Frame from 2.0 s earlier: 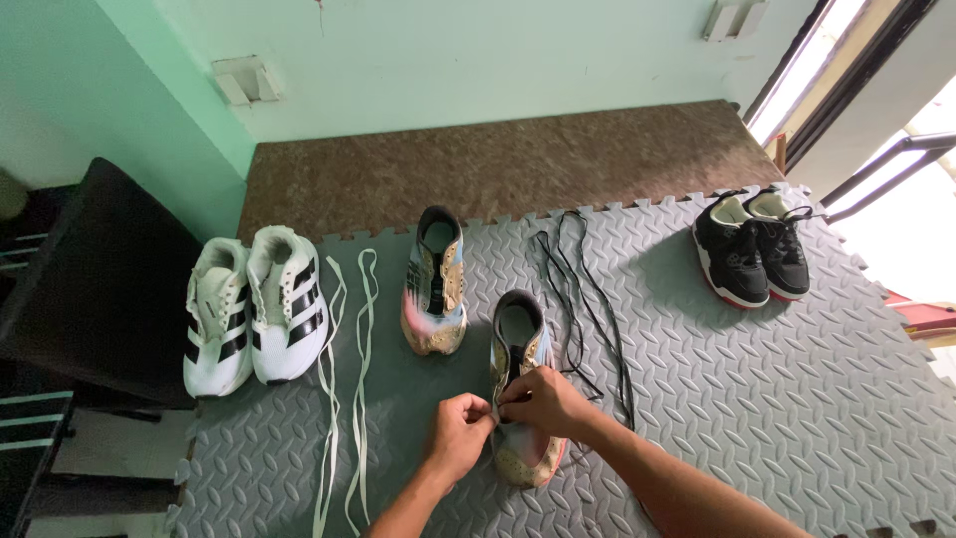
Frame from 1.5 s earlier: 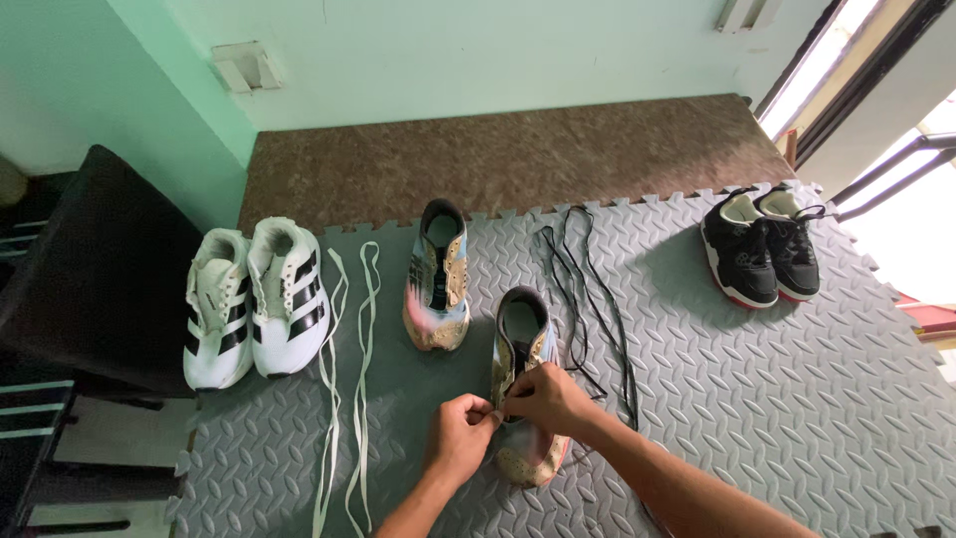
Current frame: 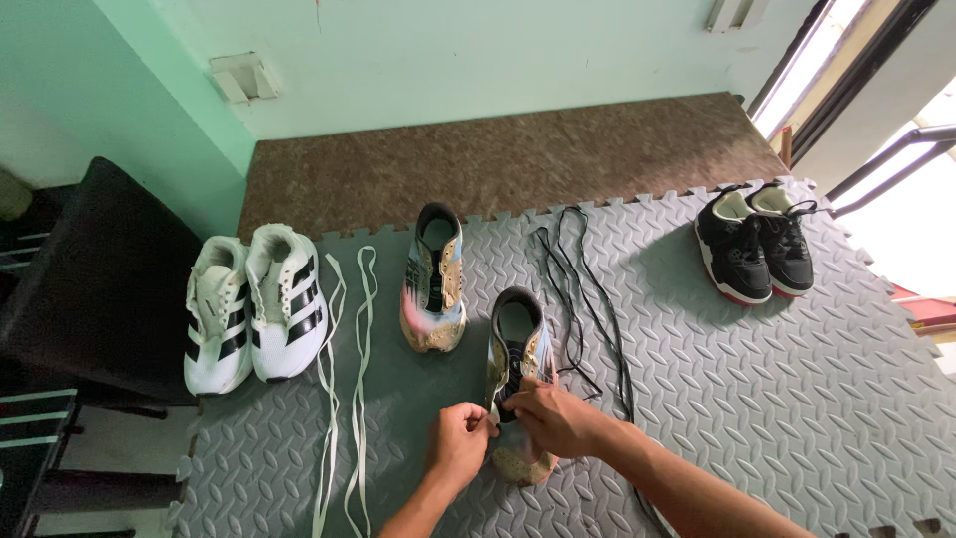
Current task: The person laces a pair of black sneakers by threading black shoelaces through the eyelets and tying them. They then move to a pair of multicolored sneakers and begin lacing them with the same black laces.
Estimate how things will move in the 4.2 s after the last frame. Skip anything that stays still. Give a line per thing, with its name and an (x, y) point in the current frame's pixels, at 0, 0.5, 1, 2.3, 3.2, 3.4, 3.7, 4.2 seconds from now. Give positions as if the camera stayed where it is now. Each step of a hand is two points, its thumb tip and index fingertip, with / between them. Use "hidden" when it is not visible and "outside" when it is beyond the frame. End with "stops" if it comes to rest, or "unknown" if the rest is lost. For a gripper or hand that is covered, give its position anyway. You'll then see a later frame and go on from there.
right hand: (521, 414)/(507, 410) (517, 416)/(515, 409) (520, 417)/(518, 413) (524, 415)/(523, 411) (519, 413)/(519, 410) (519, 412)/(520, 410) (518, 411)/(519, 407) (522, 417)/(523, 420)

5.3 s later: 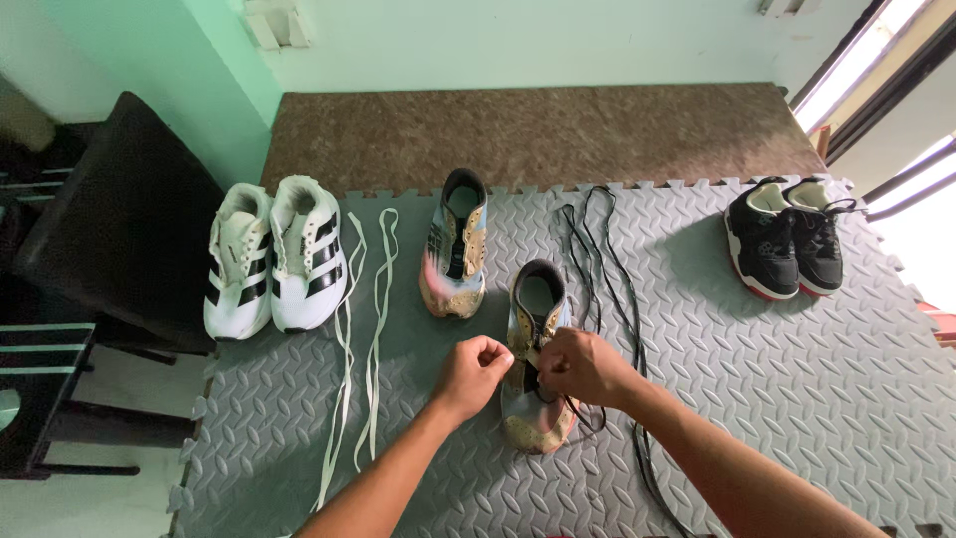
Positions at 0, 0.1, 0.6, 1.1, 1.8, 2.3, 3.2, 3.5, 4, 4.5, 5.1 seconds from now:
black shoelace: (587, 323) (588, 322) (586, 325) (587, 326) (589, 322) (586, 319) (588, 324) (588, 325) (589, 326) (590, 341) (579, 385)
left hand: (509, 356)/(507, 361) (515, 356)/(512, 359) (531, 392)/(504, 386) (511, 387)/(510, 392) (510, 388)/(513, 392) (509, 396)/(510, 394) (512, 399)/(508, 392) (510, 399)/(506, 395) (497, 391)/(492, 396) (456, 376)/(454, 387) (499, 386)/(491, 381)
right hand: (547, 377)/(544, 369) (536, 368)/(537, 362) (539, 362)/(534, 358) (534, 390)/(530, 382) (531, 389)/(527, 383) (529, 394)/(528, 390) (526, 391)/(527, 387) (527, 398)/(527, 393) (513, 384)/(528, 385) (516, 412)/(517, 363) (543, 345)/(584, 314)

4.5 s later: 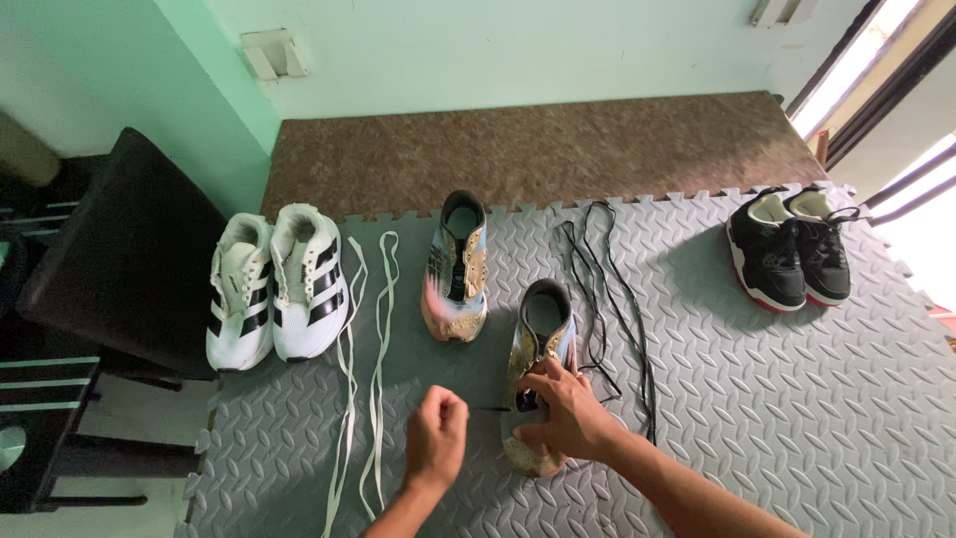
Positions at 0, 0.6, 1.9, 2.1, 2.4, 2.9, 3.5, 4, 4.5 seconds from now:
black shoelace: (595, 362) (584, 408) (578, 430) (578, 431) (580, 432) (503, 407) (505, 409) (498, 402) (503, 410)
left hand: (460, 401)/(458, 412) (504, 411)/(495, 405) (451, 401)/(447, 397) (505, 408)/(493, 411) (488, 402)/(480, 404) (406, 369)/(397, 372) (509, 416)/(498, 411) (460, 398)/(451, 401) (501, 409)/(490, 411)
right hand: (522, 438)/(521, 386) (547, 367)/(588, 333) (544, 379)/(572, 350) (545, 379)/(574, 351) (549, 377)/(571, 350) (548, 379)/(574, 354) (550, 376)/(570, 352) (550, 377)/(569, 350) (558, 382)/(566, 374)

